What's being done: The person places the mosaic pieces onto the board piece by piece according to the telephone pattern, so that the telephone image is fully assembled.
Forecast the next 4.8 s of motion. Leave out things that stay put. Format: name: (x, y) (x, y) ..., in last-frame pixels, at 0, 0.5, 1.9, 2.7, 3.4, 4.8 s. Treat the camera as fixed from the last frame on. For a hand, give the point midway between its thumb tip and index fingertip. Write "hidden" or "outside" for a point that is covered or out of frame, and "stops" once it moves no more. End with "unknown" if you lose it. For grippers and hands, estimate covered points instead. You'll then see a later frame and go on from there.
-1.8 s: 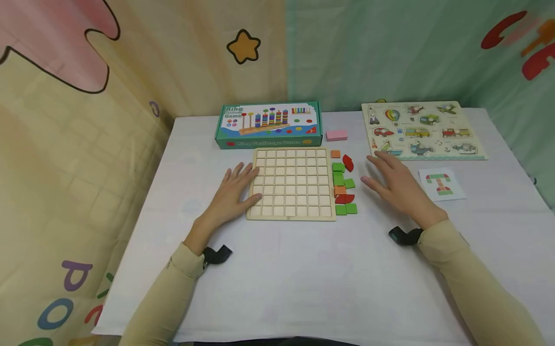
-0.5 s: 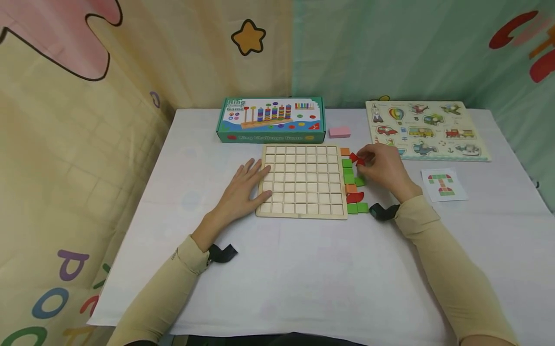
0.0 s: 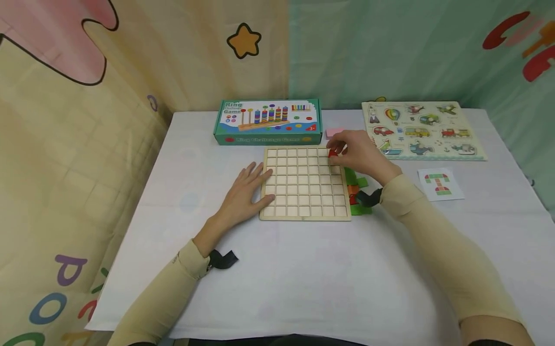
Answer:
red quarter-circle tile: (333, 153) (322, 160) stops
red quarter-circle tile: hidden hidden hidden (357, 160) (340, 153) (282, 163)
right hand: (328, 154) (318, 161) (342, 149) (357, 160) (342, 150) (283, 159)

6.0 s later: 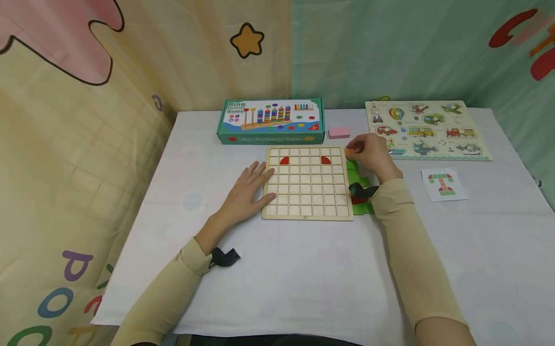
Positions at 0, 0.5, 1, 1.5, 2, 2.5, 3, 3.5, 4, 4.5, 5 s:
orange square tile: (349, 152) (346, 151) (327, 169) stops
orange square tile: (355, 189) (355, 189) hidden hidden hidden hidden hidden hidden (354, 188) (316, 156) (294, 161)
right hand: (347, 151) (347, 149) (327, 163) (324, 168) (322, 171) (324, 174) (331, 174) (348, 185) (351, 185) (318, 151) (295, 154)

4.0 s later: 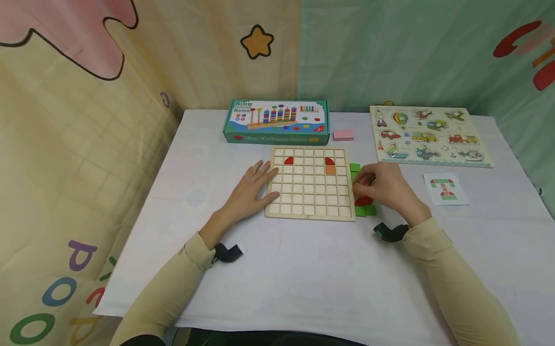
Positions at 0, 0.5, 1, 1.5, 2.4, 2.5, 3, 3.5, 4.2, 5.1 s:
orange square tile: (357, 189) (321, 157) (299, 160) stops
green square tile: (355, 167) (355, 167) (355, 167) (355, 167) (354, 167) (354, 167) (357, 165) (321, 168) (309, 160) hidden
right hand: (354, 186) (322, 151) (300, 154) (304, 158) (353, 165) (352, 166) (354, 165) (320, 164) (307, 155) (297, 159)

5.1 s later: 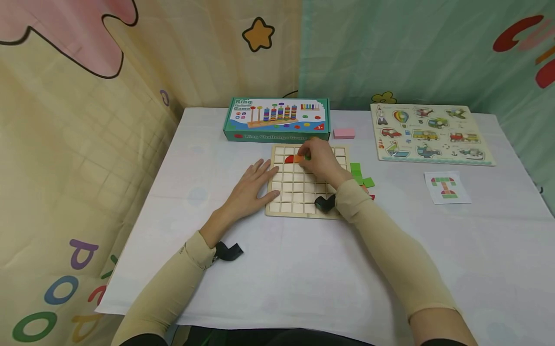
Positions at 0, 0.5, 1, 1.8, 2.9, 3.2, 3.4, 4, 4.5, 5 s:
orange square tile: (299, 160) (304, 160) (309, 168) stops
green square tile: (356, 167) (356, 167) (356, 167) (356, 167) (325, 156) (320, 159) stops
right hand: (297, 158) (303, 157) (308, 165) (354, 160) (324, 151) (319, 155) (320, 156) (329, 155) (353, 173) (354, 169)

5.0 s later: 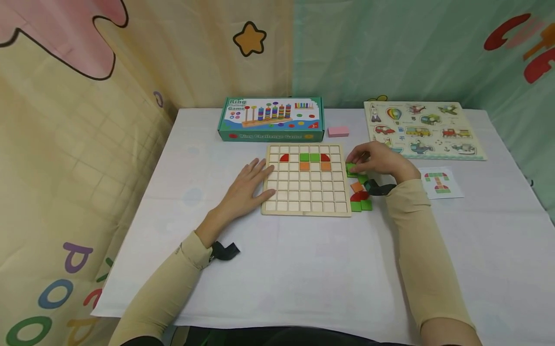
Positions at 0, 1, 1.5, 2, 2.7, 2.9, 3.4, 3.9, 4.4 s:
green square tile: (350, 168) (318, 157) (285, 165) stops
green square tile: hidden hidden (351, 162) (351, 162) (351, 162) (352, 162) (352, 161) (348, 156) (302, 156)
right hand: (349, 167) (316, 152) (280, 159) (278, 168) (316, 161) (332, 157) (349, 161) (345, 157) (300, 157)

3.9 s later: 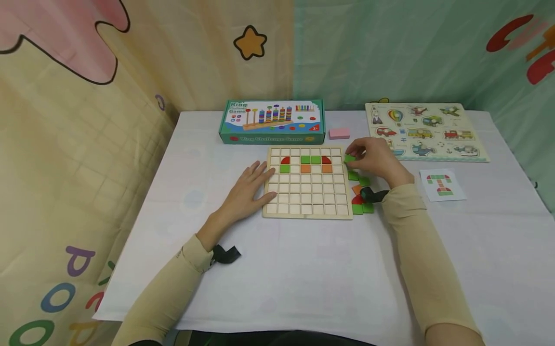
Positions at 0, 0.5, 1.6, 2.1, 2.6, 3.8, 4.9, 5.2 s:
green square tile: (349, 159) (303, 159) (295, 161) stops
green square tile: (364, 182) (364, 182) (364, 182) (364, 182) hidden (365, 178) (311, 184) (305, 199)
right hand: (346, 159) (301, 160) (292, 161) (299, 162) (348, 172) (364, 180) (308, 187) (302, 201)

